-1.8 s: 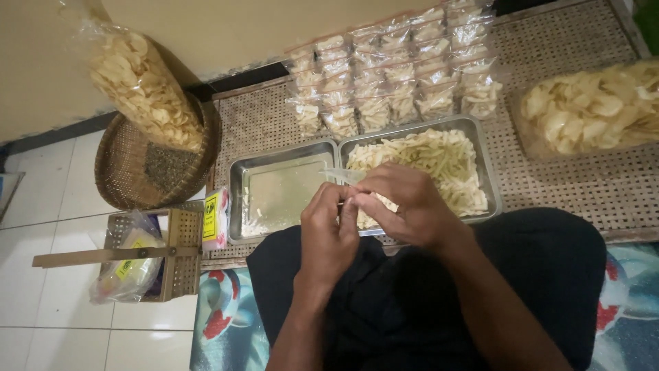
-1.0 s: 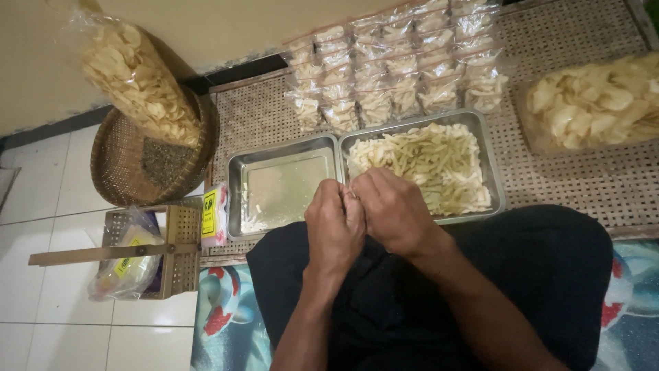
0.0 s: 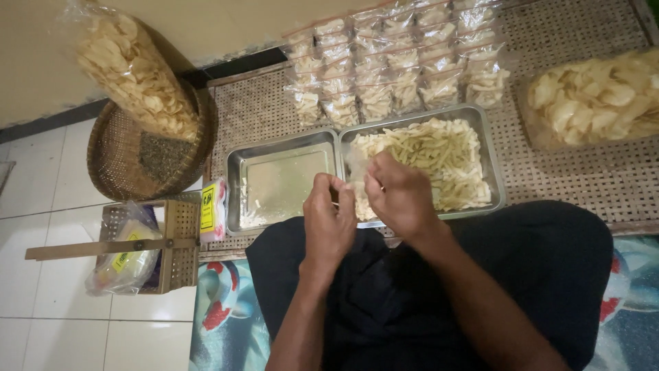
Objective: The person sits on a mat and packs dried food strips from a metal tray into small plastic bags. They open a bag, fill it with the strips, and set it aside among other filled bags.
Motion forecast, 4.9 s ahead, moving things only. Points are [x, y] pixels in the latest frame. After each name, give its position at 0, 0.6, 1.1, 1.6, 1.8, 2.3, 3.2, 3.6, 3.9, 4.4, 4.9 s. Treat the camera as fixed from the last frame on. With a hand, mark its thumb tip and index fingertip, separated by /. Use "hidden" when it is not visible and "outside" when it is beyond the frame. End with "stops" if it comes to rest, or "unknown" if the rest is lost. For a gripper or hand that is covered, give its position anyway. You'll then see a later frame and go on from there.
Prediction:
small clear zip bag: [356, 175] [360, 182] [353, 181] [354, 185] [357, 190] [366, 197] [367, 196] [366, 199] [359, 198] [348, 198] [350, 199]
left hand: [342, 189]/[343, 192] [343, 192]/[339, 199] [340, 198]/[335, 189] [360, 196]/[340, 174] [384, 227]/[340, 160] [382, 210]/[356, 170] [382, 208]/[354, 173] [377, 218]/[362, 180] [375, 209]/[351, 187] [366, 204]/[338, 183] [369, 207]/[342, 184]
right hand: [369, 177]/[376, 176] [376, 172]/[377, 173] [374, 167]/[380, 173] [370, 182]/[375, 173] [371, 183]/[371, 174] [367, 196]/[381, 182] [385, 200]/[382, 181] [378, 202]/[377, 190] [373, 183]/[379, 174] [384, 196]/[384, 183] [405, 190]/[404, 184]

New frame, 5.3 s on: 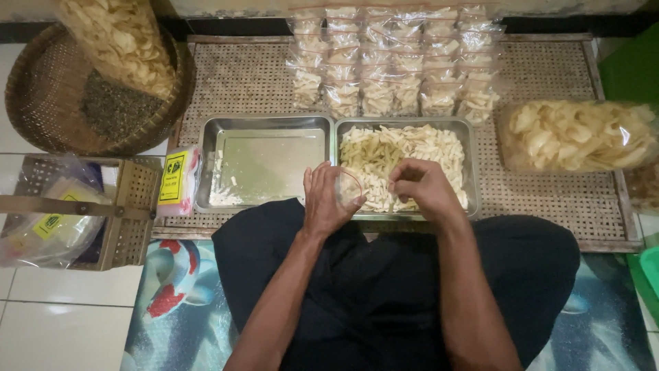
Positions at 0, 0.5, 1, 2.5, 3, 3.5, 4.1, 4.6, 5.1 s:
right hand: [392, 190]/[388, 179] [373, 184]/[374, 180] [360, 160]/[362, 139] [377, 192]/[383, 177] [388, 188]/[390, 183] [385, 192]/[389, 190] [379, 178]/[385, 168] [353, 191]/[353, 177] [367, 199]/[382, 188]

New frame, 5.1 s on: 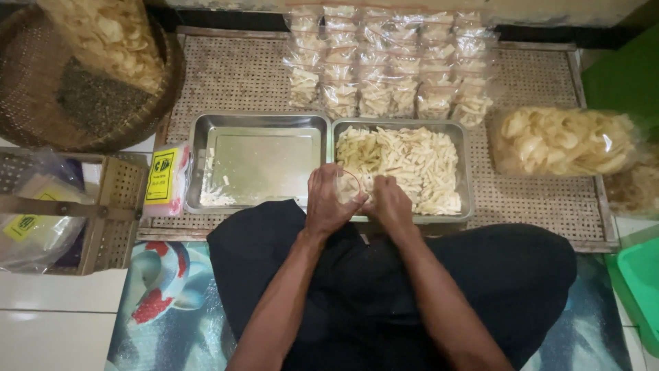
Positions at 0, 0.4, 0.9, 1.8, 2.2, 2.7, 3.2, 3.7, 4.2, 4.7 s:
right hand: [363, 198]/[377, 188] [381, 190]/[383, 188] [375, 181]/[374, 181] [364, 200]/[366, 176] [367, 193]/[369, 185] [388, 183]/[392, 172] [353, 197]/[354, 180] [381, 207]/[385, 190] [378, 199]/[384, 197] [399, 184]/[400, 181]

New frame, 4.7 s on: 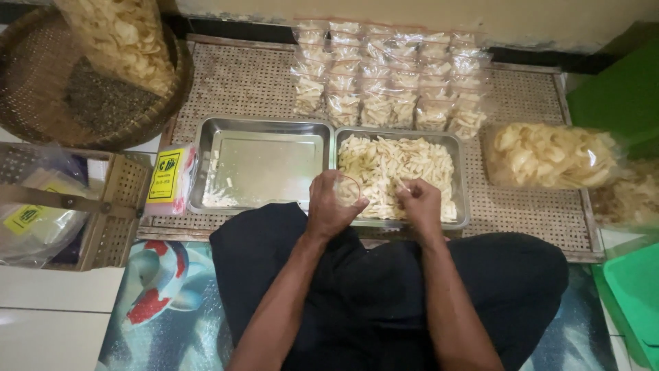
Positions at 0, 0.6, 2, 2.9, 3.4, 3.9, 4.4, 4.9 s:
small clear zip bag: [347, 191] [348, 192] [349, 194] [316, 184] [351, 186] [365, 187] [368, 190] [364, 185]
left hand: [368, 200]/[342, 176] [367, 199]/[343, 175] [369, 200]/[346, 180] [342, 182]/[320, 172] [375, 189]/[352, 176] [382, 193]/[363, 179] [381, 195]/[358, 172] [340, 175]/[364, 172]
right hand: [398, 190]/[399, 187] [367, 181]/[370, 173] [355, 193]/[357, 190] [375, 209]/[382, 205] [387, 195]/[390, 195] [378, 173]/[383, 170] [375, 187]/[376, 184] [382, 171]/[383, 166]

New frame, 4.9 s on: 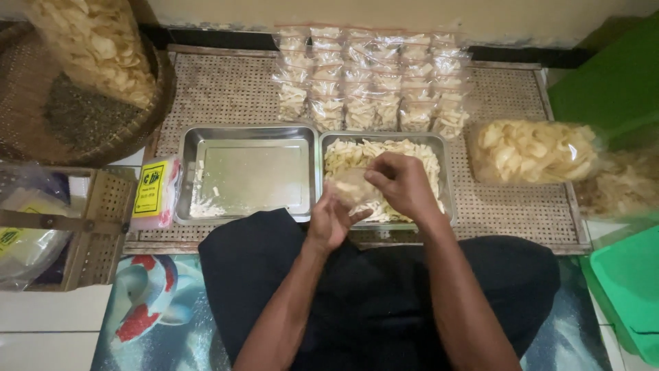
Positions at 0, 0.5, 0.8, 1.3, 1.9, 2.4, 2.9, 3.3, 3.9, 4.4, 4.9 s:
small clear zip bag: [350, 190] [335, 193] [335, 194] [342, 194] [344, 197] [345, 192] [357, 191] [345, 188] stops
left hand: [326, 180]/[350, 176] [318, 187]/[335, 185] [318, 187]/[334, 187] [321, 188]/[338, 187] [327, 186]/[337, 183] [327, 183]/[336, 179] [345, 196]/[344, 187] [331, 192]/[331, 188] [325, 184]/[330, 184] [325, 186]/[333, 183] [328, 189]/[331, 187]
right hand: [366, 175]/[367, 170] [369, 211]/[375, 193] [372, 206]/[372, 196] [388, 196]/[391, 191] [358, 182]/[362, 176] [352, 202]/[355, 192] [360, 185]/[369, 194] [381, 206]/[391, 196] [372, 213]/[381, 203] [381, 209]/[383, 206] [390, 196]/[391, 188]

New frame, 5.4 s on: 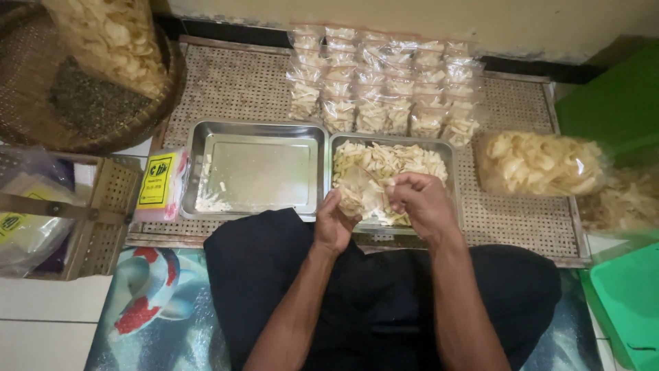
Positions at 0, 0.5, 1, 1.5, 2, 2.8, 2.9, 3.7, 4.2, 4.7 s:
right hand: [387, 191]/[391, 184] [379, 192]/[379, 185] [381, 210]/[381, 192] [384, 203]/[387, 198] [407, 183]/[412, 171] [378, 210]/[380, 190] [377, 213]/[381, 192] [399, 179]/[399, 171] [380, 191]/[377, 180] [378, 178]/[382, 165]

